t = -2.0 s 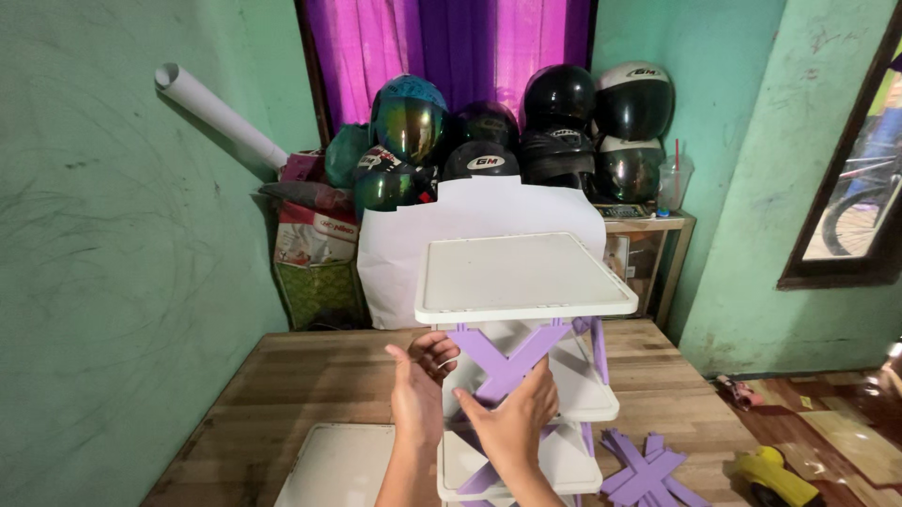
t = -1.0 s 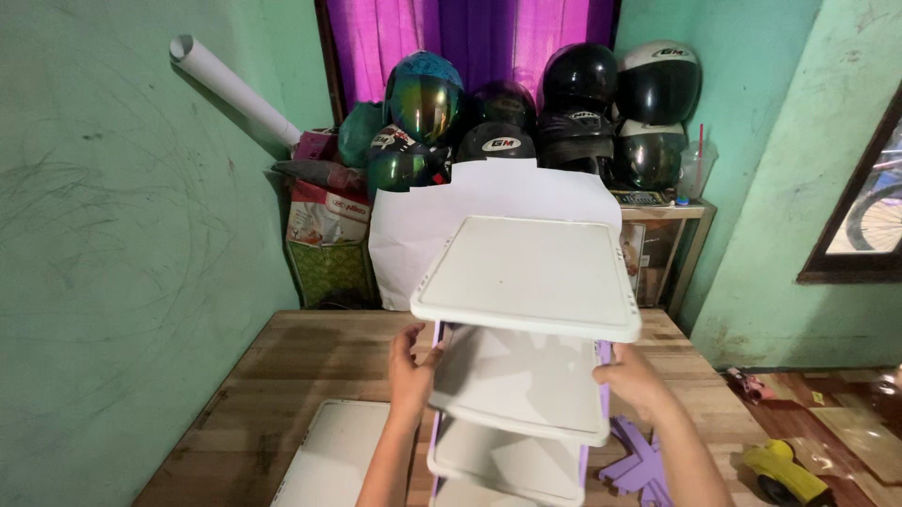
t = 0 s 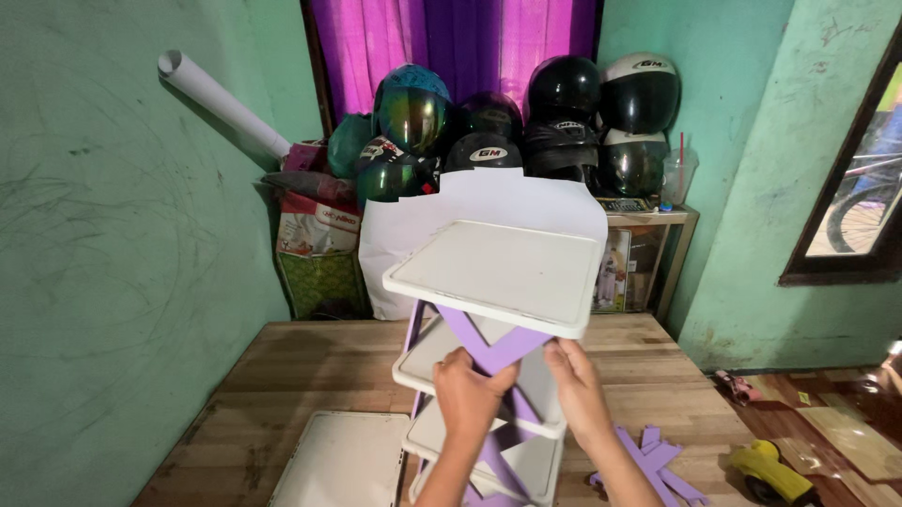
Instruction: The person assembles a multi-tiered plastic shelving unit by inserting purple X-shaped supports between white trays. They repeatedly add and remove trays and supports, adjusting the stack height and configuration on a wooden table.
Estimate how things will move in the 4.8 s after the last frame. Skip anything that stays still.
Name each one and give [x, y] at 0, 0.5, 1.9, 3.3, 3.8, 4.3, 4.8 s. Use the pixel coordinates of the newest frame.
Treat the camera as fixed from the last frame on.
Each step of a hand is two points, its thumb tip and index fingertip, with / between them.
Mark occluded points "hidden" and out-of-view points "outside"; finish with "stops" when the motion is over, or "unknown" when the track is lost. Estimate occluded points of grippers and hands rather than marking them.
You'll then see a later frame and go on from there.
white and purple tiered shelving unit: [493, 430] [491, 431] [486, 412] [490, 415] [490, 434] stops
white plastic tray: [505, 272] [497, 273] [500, 269] [503, 246] [540, 281] [530, 280] [556, 173]
purple X-shaped support: [490, 359] [514, 362] stops
purple X-shaped support: [414, 324] [406, 340] [408, 289] stops
left hand: [519, 362]/[489, 362] [493, 349]/[491, 335] [429, 311]/[490, 309] [433, 303]/[493, 322] [435, 303]/[477, 310] [461, 323]/[471, 310] [428, 261]/[423, 247]
right hand: [550, 345]/[539, 331] [606, 322]/[533, 321] [620, 322]/[547, 341] [616, 319]/[549, 345] [584, 312]/[649, 307] [609, 316]/[598, 319] [668, 219]/[651, 221]

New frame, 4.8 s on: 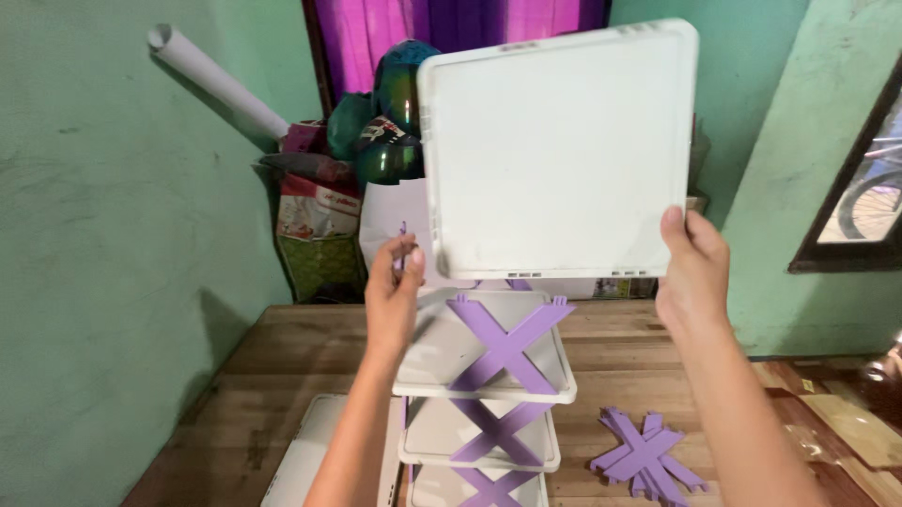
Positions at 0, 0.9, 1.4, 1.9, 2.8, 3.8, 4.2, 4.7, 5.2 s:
white and purple tiered shelving unit: [479, 422] [479, 422] [479, 422] [479, 422] [466, 437] stops
white plastic tray: [555, 158] [230, 348] [342, 454] [344, 460] [335, 457] stops
purple X-shaped support: [506, 348] [506, 348] [506, 348] [506, 348] [501, 358] [493, 349] [493, 348] [492, 347] [502, 330]
purple X-shaped support: [403, 246] [403, 246] [403, 246] [403, 246] [384, 299] stops
left hand: [418, 253]/[414, 236] [238, 441]/[252, 443] [333, 502]/outside outside [410, 413]/[392, 391] [454, 387]/[455, 384] [454, 383]/[454, 383] [455, 382]/[453, 383] [453, 361]/[459, 370]
right hand: [673, 209]/[655, 210] [385, 410]/[380, 376] [403, 431]/[394, 388] [404, 430]/[394, 388] [521, 408]/[549, 381] [530, 381]/[541, 383] [528, 376]/[538, 380] [526, 376]/[535, 381] [530, 371]/[530, 374]

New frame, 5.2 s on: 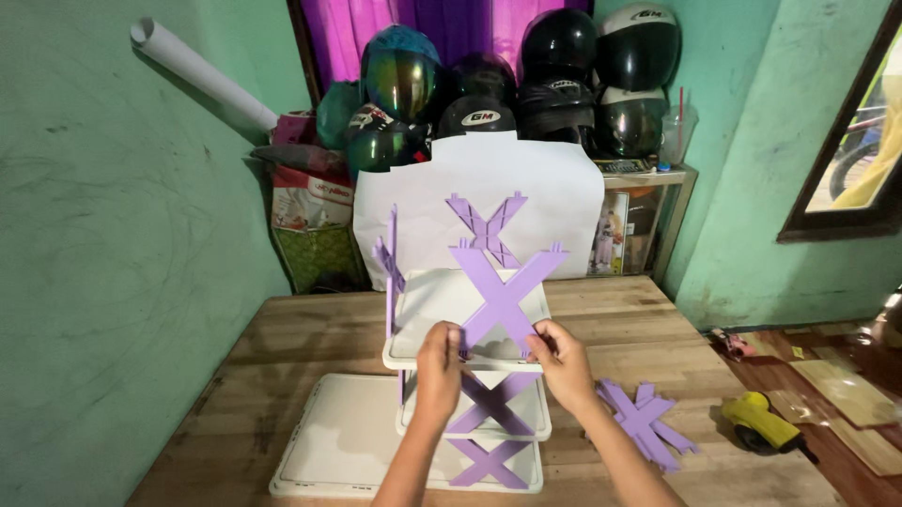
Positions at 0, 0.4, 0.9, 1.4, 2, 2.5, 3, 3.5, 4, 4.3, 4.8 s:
purple X-shaped support: [502, 299] [540, 289] [651, 350] [638, 407] [637, 419] [638, 418] [635, 431] stops
purple X-shaped support: [390, 269] [390, 269] [403, 270] [393, 271] [393, 271] [393, 271] [383, 274] [391, 272] [402, 292] [422, 308] [447, 311]
purple X-shaped support: [486, 232] [486, 232] [498, 233] [494, 233] [494, 233] [494, 233] [486, 239] [486, 240] [468, 241] [447, 244] [436, 243]
left hand: [456, 328]/[462, 337] [457, 331]/[469, 336] [573, 387]/[560, 357] [546, 374]/[552, 351] [546, 375]/[553, 353] [549, 385]/[550, 355] [527, 398]/[522, 368] [413, 381]/[398, 360] [430, 406]/[430, 374] [487, 426]/[481, 384] [445, 376]/[420, 351]
right hand: [530, 338]/[530, 340] [560, 334]/[555, 341] [662, 395]/[656, 398] [641, 442]/[639, 444] [640, 455]/[633, 450] [648, 458]/[659, 448] [581, 410]/[589, 384] [498, 387]/[494, 363] [534, 371]/[526, 357] [564, 355]/[554, 329] [506, 380]/[509, 356]

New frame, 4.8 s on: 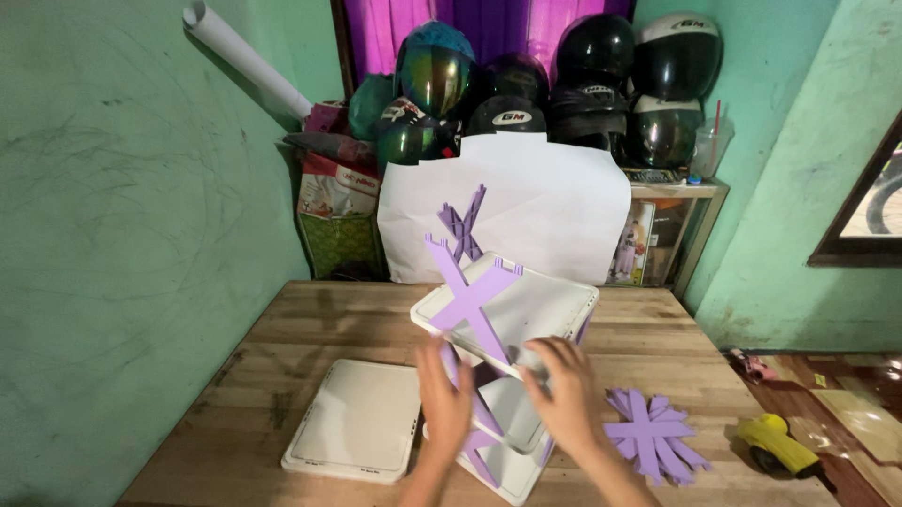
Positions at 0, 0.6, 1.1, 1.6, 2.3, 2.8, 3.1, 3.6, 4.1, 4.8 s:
purple X-shaped support: [468, 300] [499, 311] [516, 312] [520, 315] [518, 313] [517, 305] [516, 307] [552, 315] [703, 323] [654, 419]
purple X-shaped support: [464, 231] [453, 236] [442, 243] stops
left hand: [463, 360]/[441, 334] [475, 356]/[463, 320] [489, 353]/[473, 333] [492, 349]/[477, 347] [489, 344]/[476, 344] [491, 337]/[476, 342] [492, 341]/[478, 342] [508, 346]/[505, 333] [632, 384]/[638, 348] [615, 443]/[612, 426]
right hand: [523, 369]/[529, 346] [554, 387]/[540, 350] [538, 365]/[549, 344] [541, 352]/[552, 352] [540, 350]/[552, 351] [543, 345]/[552, 345] [542, 345]/[550, 347] [572, 349]/[578, 349] [717, 379]/[719, 367] [666, 472]/[666, 463]

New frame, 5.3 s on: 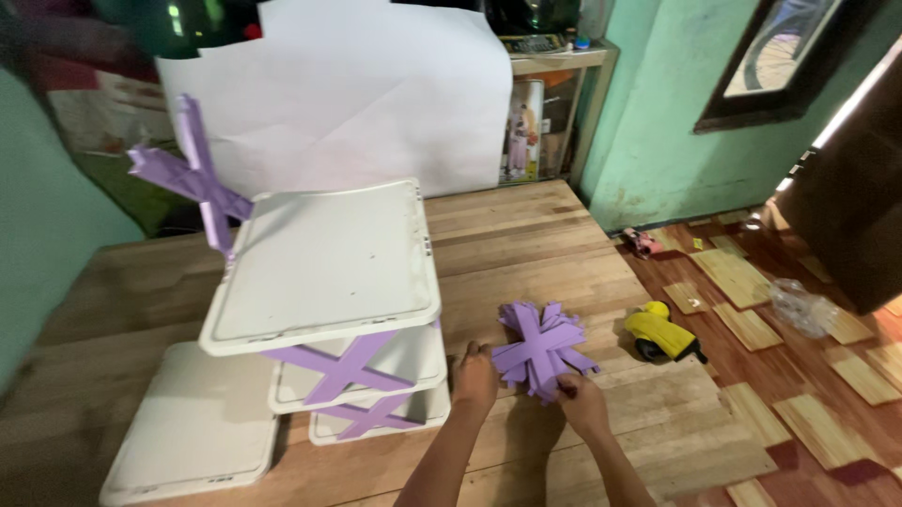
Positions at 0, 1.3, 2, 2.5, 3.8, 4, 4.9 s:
white and purple tiered shelving unit: [352, 349] [343, 359] [313, 369] [352, 370] [298, 394] stops
purple X-shaped support: [536, 345] [499, 397] stops
purple X-shaped support: [206, 186] [200, 166] [234, 252] [341, 263] [329, 264] stops
left hand: [490, 362]/[489, 351] [216, 332]/[227, 330] [355, 380]/[352, 377] [252, 378]/[250, 368] [253, 331]/[249, 329] [247, 333]/[248, 329] [242, 335]/[243, 325]
right hand: [555, 388]/[558, 374] [281, 370]/[332, 336] [384, 331]/[397, 300] [458, 267]/[462, 241] [342, 323]/[358, 311] [344, 322]/[359, 311] [257, 341]/[262, 330]

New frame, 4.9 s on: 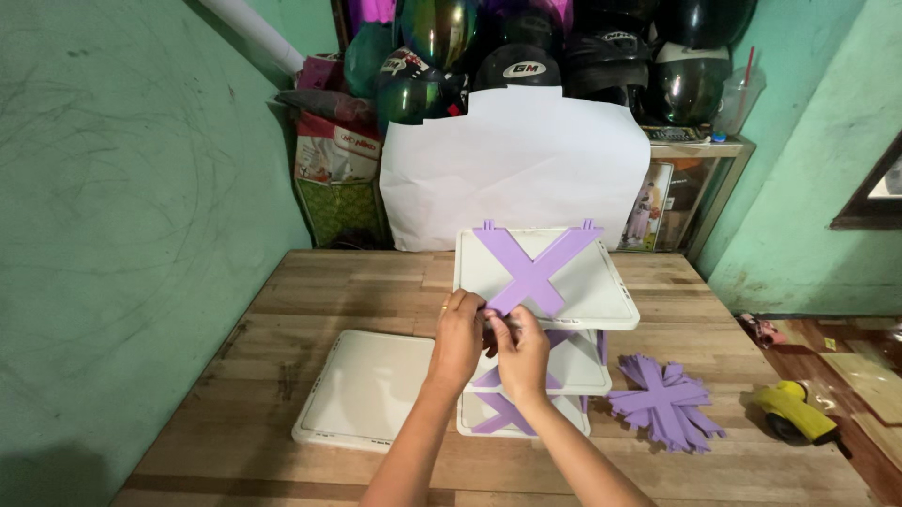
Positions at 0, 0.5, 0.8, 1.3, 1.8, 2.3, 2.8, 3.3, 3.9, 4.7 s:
left hand: [480, 313]/[483, 306] [478, 312]/[480, 306] [481, 306]/[481, 307] [511, 302]/[497, 299] [501, 295]/[494, 300] [501, 295]/[495, 300] [501, 295]/[495, 299] [513, 299]/[502, 301] [510, 290]/[502, 298] [511, 301]/[496, 296]
right hand: [492, 318]/[492, 312] [496, 310]/[492, 311] [498, 312]/[497, 304] [543, 320]/[552, 304] [541, 311]/[549, 308] [543, 310]/[548, 308] [544, 310]/[550, 308] [542, 320]/[544, 311] [536, 310]/[543, 309] [540, 328]/[548, 312]

